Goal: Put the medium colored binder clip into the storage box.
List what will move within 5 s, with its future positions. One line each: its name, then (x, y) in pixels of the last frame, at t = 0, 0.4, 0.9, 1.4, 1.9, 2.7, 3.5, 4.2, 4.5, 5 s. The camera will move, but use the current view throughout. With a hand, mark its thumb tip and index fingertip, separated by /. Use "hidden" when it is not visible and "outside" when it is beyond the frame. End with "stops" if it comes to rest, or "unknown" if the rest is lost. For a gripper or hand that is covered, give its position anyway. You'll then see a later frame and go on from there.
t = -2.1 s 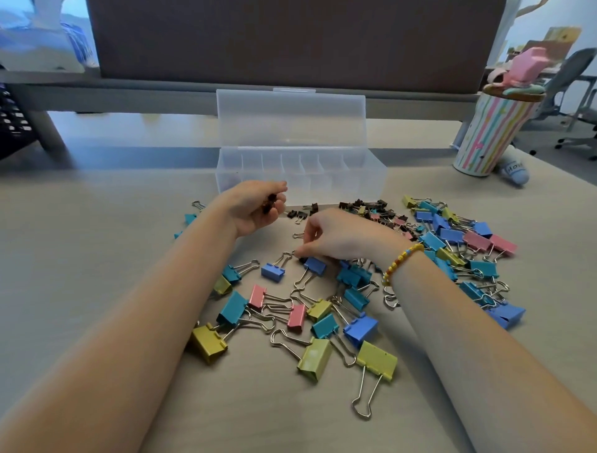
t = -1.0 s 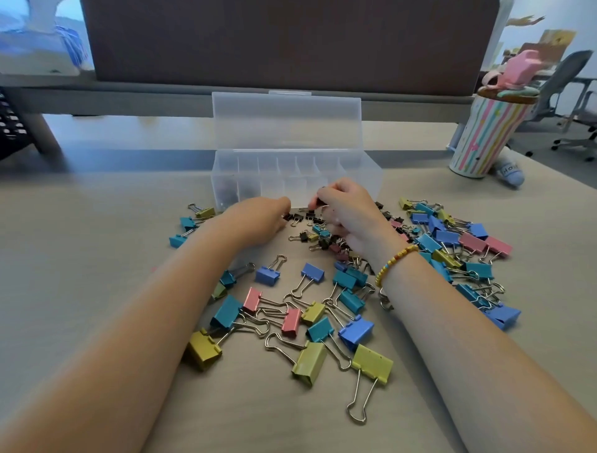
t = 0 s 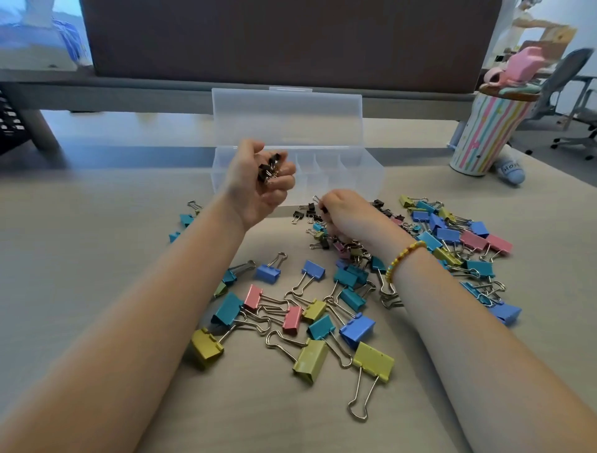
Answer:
bunch of small black binder clips: (270, 169) hidden hidden hidden (284, 176) hidden hidden hidden (286, 177) (298, 204)
bunch of small mixed-color binder clips: (323, 206) (343, 209) hidden hidden hidden (351, 204) hidden hidden hidden (363, 197)
left hand: (269, 145)/(279, 159) (299, 197)/(302, 205) (300, 215)/(289, 203) (294, 225)/(280, 230) (291, 170)/(291, 170) (297, 207)/(310, 186) (298, 210)/(301, 206) (293, 218)/(283, 222) (295, 169)/(292, 169) (318, 177)/(312, 197)
right hand: (325, 199)/(323, 213) (335, 196)/(323, 196) (304, 232)/(320, 212) (324, 222)/(324, 214) (321, 200)/(322, 211) (341, 188)/(344, 194) (330, 197)/(320, 200) (309, 227)/(314, 219) (317, 191)/(323, 206) (351, 167)/(352, 184)

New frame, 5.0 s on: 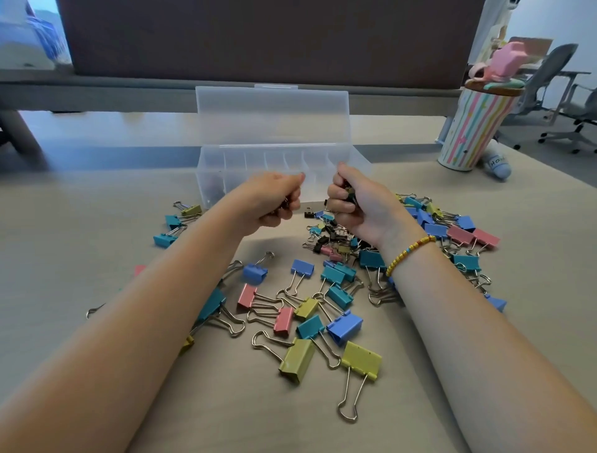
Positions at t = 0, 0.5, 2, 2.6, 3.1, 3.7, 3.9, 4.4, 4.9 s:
bunch of small black binder clips: (285, 203) hidden hidden (275, 220) (283, 193) (275, 197) hidden hidden hidden
bunch of small mixed-color binder clips: (350, 194) hidden hidden hidden hidden (344, 206) hidden hidden hidden
left hand: (304, 175)/(298, 195) (319, 247)/(310, 230) (304, 232)/(300, 220) (288, 228)/(282, 223) (283, 191)/(282, 198) (287, 179)/(290, 198) (296, 211)/(294, 193) (291, 221)/(282, 212) (292, 216)/(287, 217)
right hand: (336, 164)/(338, 181) (320, 223)/(336, 237) (316, 225)/(305, 212) (304, 225)/(300, 216) (315, 207)/(318, 208) (332, 181)/(324, 184) (322, 191)/(320, 183) (318, 215)/(317, 208) (316, 209)/(323, 207)

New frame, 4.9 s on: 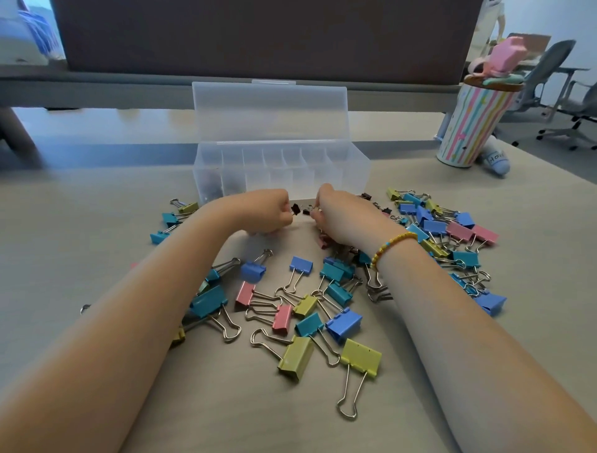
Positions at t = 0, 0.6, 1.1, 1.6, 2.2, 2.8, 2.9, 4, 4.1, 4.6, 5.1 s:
bunch of small black binder clips: hidden (267, 170) hidden hidden hidden hidden hidden (275, 198) (264, 185) (261, 195) hidden
bunch of small mixed-color binder clips: hidden (349, 191) (368, 215) (366, 240) hidden hidden hidden hidden hidden hidden hidden
small pink binder clip: (322, 239) (322, 239) (322, 241) (301, 233) (289, 218) (297, 224) (297, 223) (300, 200) (301, 230) stops
small blue binder clip: hidden hidden hidden (320, 253) (311, 225) hidden hidden hidden hidden hidden hidden
small black binder clip: hidden (308, 211) (308, 211) (308, 211) (308, 211) (308, 211) (308, 211) (308, 211) (306, 213) (300, 226) (303, 223)
left hand: (290, 213)/(286, 214) (279, 157)/(281, 160) (322, 224)/(328, 233) (288, 219)/(306, 232) (300, 222)/(304, 212) (294, 216)/(280, 218) (290, 214)/(280, 218) (287, 186)/(289, 193) (277, 175)/(275, 174) (284, 170)/(277, 189) (293, 219)/(291, 220)
right hand: (315, 206)/(321, 204) (336, 157)/(338, 181) (350, 206)/(334, 209) (347, 228)/(323, 248) (318, 220)/(313, 207) (312, 204)/(319, 202) (322, 190)/(324, 196) (320, 204)/(312, 204) (314, 207)/(309, 207) (301, 222)/(299, 210) (313, 216)/(312, 213)

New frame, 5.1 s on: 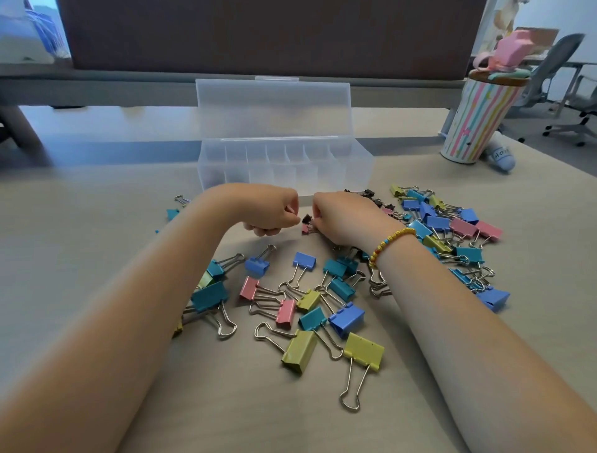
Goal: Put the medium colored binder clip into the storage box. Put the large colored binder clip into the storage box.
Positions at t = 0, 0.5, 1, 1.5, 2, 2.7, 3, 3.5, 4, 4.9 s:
bunch of small black binder clips: hidden hidden hidden (274, 192) (183, 118) (190, 110) (198, 112) (217, 159) stops
bunch of small mixed-color binder clips: hidden hidden hidden (320, 202) (240, 125) (231, 159) (234, 170) (234, 170) (234, 170) hidden
small black binder clip: (307, 219) (316, 218) (312, 218) (312, 167) (246, 96) (220, 115) (221, 142) hidden hidden hidden
left hand: (296, 216)/(294, 216) (304, 227)/(296, 222) (290, 209)/(280, 218) (291, 177)/(288, 190) (190, 97)/(197, 109) (191, 100)/(198, 100) (188, 96)/(205, 104) (224, 116)/(229, 126) (225, 150)/(221, 149) (342, 226)/(329, 221)
right hand: (316, 213)/(316, 209) (325, 213)/(324, 209) (329, 213)/(326, 210) (311, 182)/(317, 185) (251, 114)/(242, 112) (219, 124)/(217, 129) (229, 153)/(232, 160) (243, 128)/(236, 129) (257, 149)/(234, 167) (358, 198)/(348, 198)

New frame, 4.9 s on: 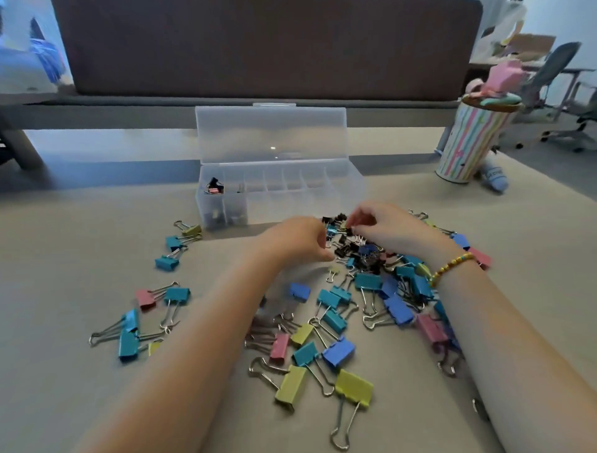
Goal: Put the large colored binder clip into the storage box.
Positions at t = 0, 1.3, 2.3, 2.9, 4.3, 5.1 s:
left hand: (336, 253)/(324, 247) (353, 245)/(331, 211) (346, 261)/(336, 219) (344, 252)/(333, 219) (328, 242)/(331, 230) (335, 240)/(332, 231)
right hand: (352, 226)/(342, 226) (367, 246)/(372, 248) (386, 256)/(388, 258) (384, 214)/(374, 218) (337, 251)/(340, 214) (339, 249)/(346, 226)

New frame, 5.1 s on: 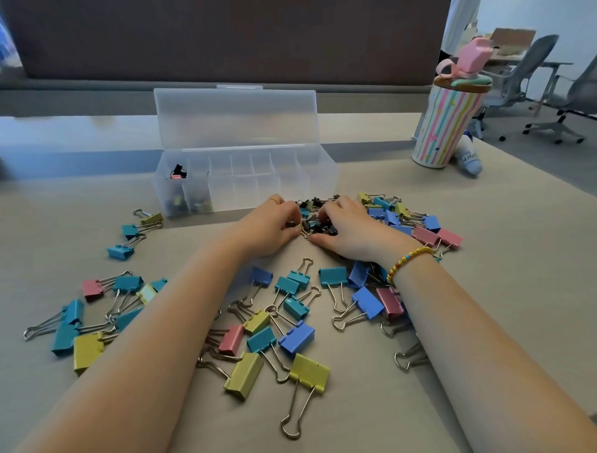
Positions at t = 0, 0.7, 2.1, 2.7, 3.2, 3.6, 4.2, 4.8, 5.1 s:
handful of small binder clips: hidden hidden hidden hidden hidden (297, 228) (277, 209) (255, 188) hidden
left hand: (303, 225)/(301, 216) (294, 223)/(289, 216) (314, 231)/(303, 218) (291, 198)/(292, 204) (304, 224)/(290, 219) (300, 229)/(289, 220) (307, 226)/(292, 223) (263, 177)/(267, 178) (262, 204)/(250, 218)
right hand: (306, 234)/(315, 211) (309, 228)/(314, 209) (349, 178)/(348, 186) (308, 237)/(308, 219) (312, 226)/(316, 220) (323, 202)/(326, 205) (342, 178)/(342, 193) (314, 208)/(305, 212) (305, 230)/(304, 208)

